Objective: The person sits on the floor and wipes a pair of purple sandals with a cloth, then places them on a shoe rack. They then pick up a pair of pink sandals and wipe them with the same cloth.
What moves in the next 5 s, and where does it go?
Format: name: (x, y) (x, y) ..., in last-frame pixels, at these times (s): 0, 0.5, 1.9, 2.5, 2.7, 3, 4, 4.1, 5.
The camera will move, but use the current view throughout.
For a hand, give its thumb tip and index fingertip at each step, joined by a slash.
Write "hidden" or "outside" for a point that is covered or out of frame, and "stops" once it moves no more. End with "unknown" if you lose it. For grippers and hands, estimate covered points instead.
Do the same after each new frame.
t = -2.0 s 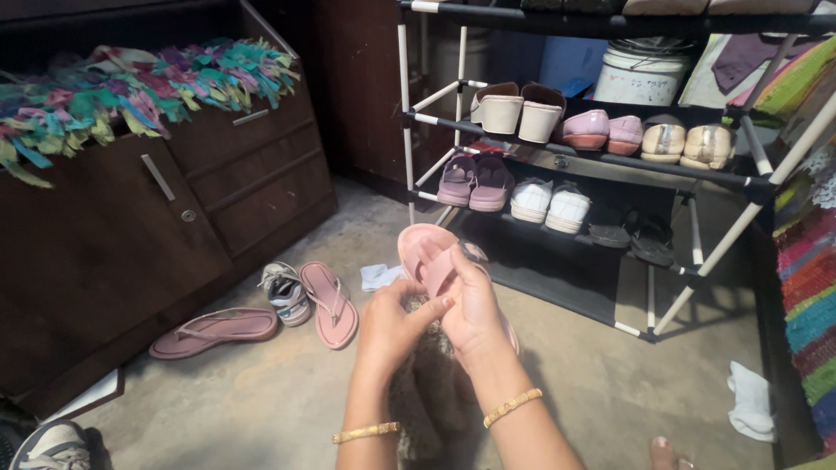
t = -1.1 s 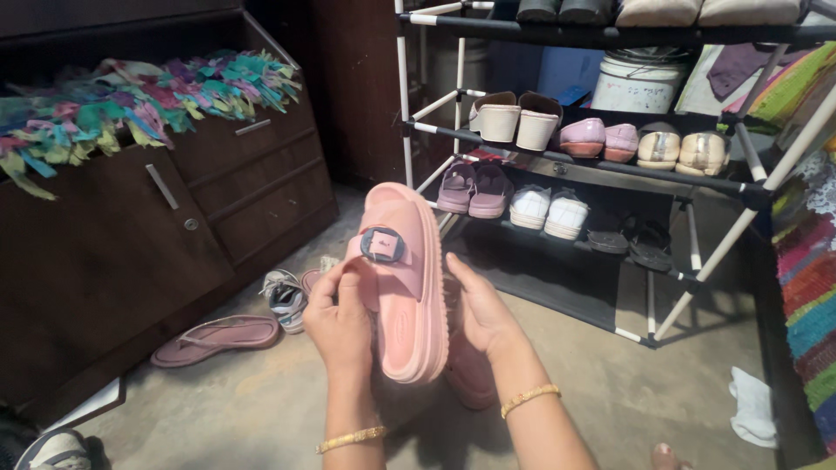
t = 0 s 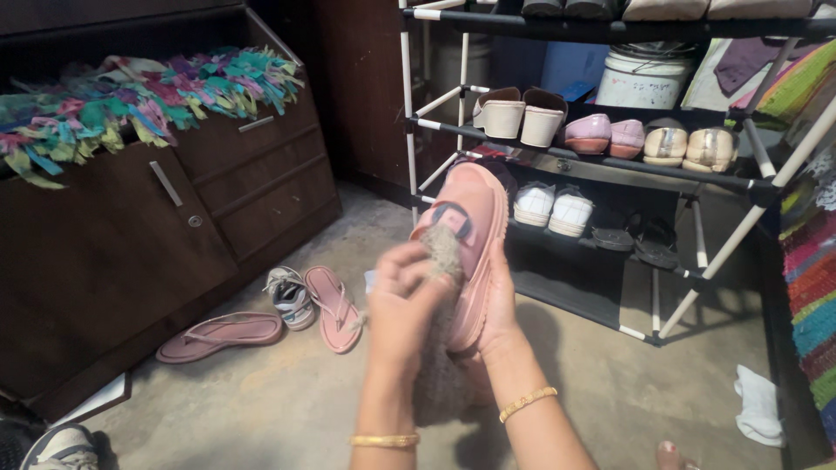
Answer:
pink buckled slide sandal: (468, 248) (480, 248) (443, 247) (476, 239) (457, 250) (419, 264) (479, 243) (474, 245) (450, 261)
grey knitted cloth: (439, 333) (443, 350) (447, 373) (460, 359) (451, 388) (442, 379) (431, 320) (437, 341) (413, 349)
left hand: (444, 283)/(425, 249) (475, 313)/(458, 284) (436, 286)/(419, 262) (461, 325)/(463, 281) (448, 316)/(455, 292) (411, 288)/(415, 282) (428, 310)/(442, 278) (436, 325)/(454, 296) (399, 306)/(404, 288)
right hand: (502, 235)/(451, 227) (508, 240)/(467, 228) (467, 245)/(438, 238) (503, 235)/(465, 225) (487, 243)/(453, 239) (442, 269)/(423, 257) (491, 247)/(474, 243) (489, 247)/(468, 240) (484, 237)/(446, 232)

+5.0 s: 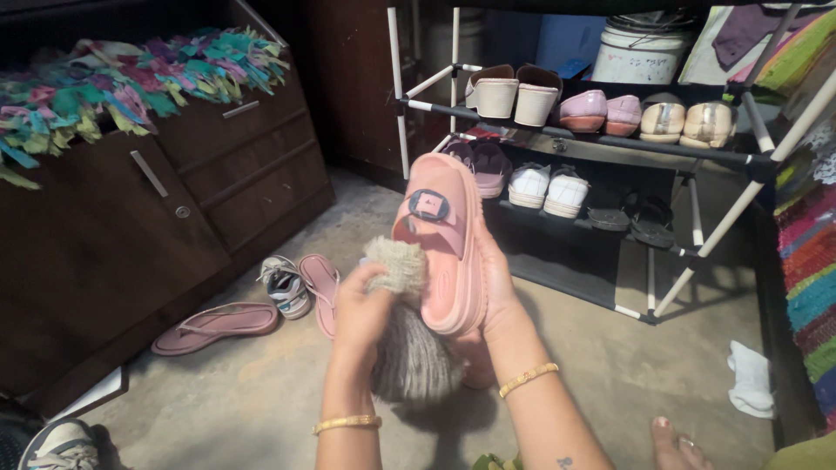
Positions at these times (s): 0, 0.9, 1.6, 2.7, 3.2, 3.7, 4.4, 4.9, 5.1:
pink buckled slide sandal: (443, 243) (426, 263) (483, 290) (483, 319) (482, 297) (473, 302) (467, 314) (436, 302) (502, 272)
pink buckled slide sandal: (474, 360) (474, 360) (474, 360) (434, 264) (430, 250) (415, 250) (420, 274) (408, 240) (345, 250)
grey knitted cloth: (409, 333) (352, 338) (339, 379) stops
left hand: (392, 290)/(397, 272) (326, 309)/(324, 291) (421, 340)/(418, 325) (452, 352)/(422, 327) (438, 340)/(413, 313) (423, 337)/(402, 314) (429, 350)/(403, 330) (414, 298)/(417, 297) (370, 302)/(359, 310)
right hand: (477, 218)/(438, 214) (432, 253)/(425, 241) (490, 273)/(487, 270) (488, 306)/(513, 307) (466, 335)/(486, 308) (459, 339)/(475, 313) (461, 355)/(473, 328) (428, 320)/(422, 311) (479, 278)/(479, 273)

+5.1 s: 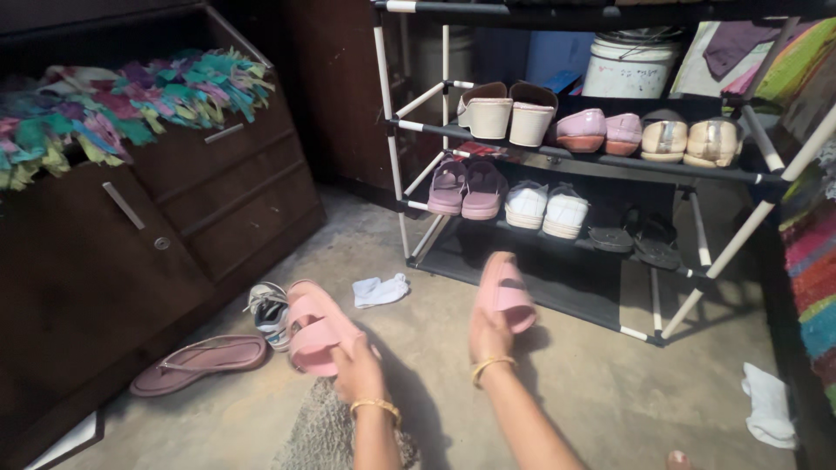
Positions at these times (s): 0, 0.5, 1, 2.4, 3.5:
pink buckled slide sandal: (503, 300) (465, 302) (454, 316) (435, 317) (502, 305)
pink buckled slide sandal: (320, 330) (340, 342) (356, 338) (392, 325) (338, 336)
left hand: (364, 341)/(352, 349) (372, 346)/(374, 348) (373, 343)/(380, 341) (405, 341)/(411, 334) (370, 339)/(367, 342)
right hand: (478, 307)/(478, 302) (450, 317)/(448, 314) (444, 323)/(442, 316) (425, 332)/(423, 316) (481, 311)/(485, 305)

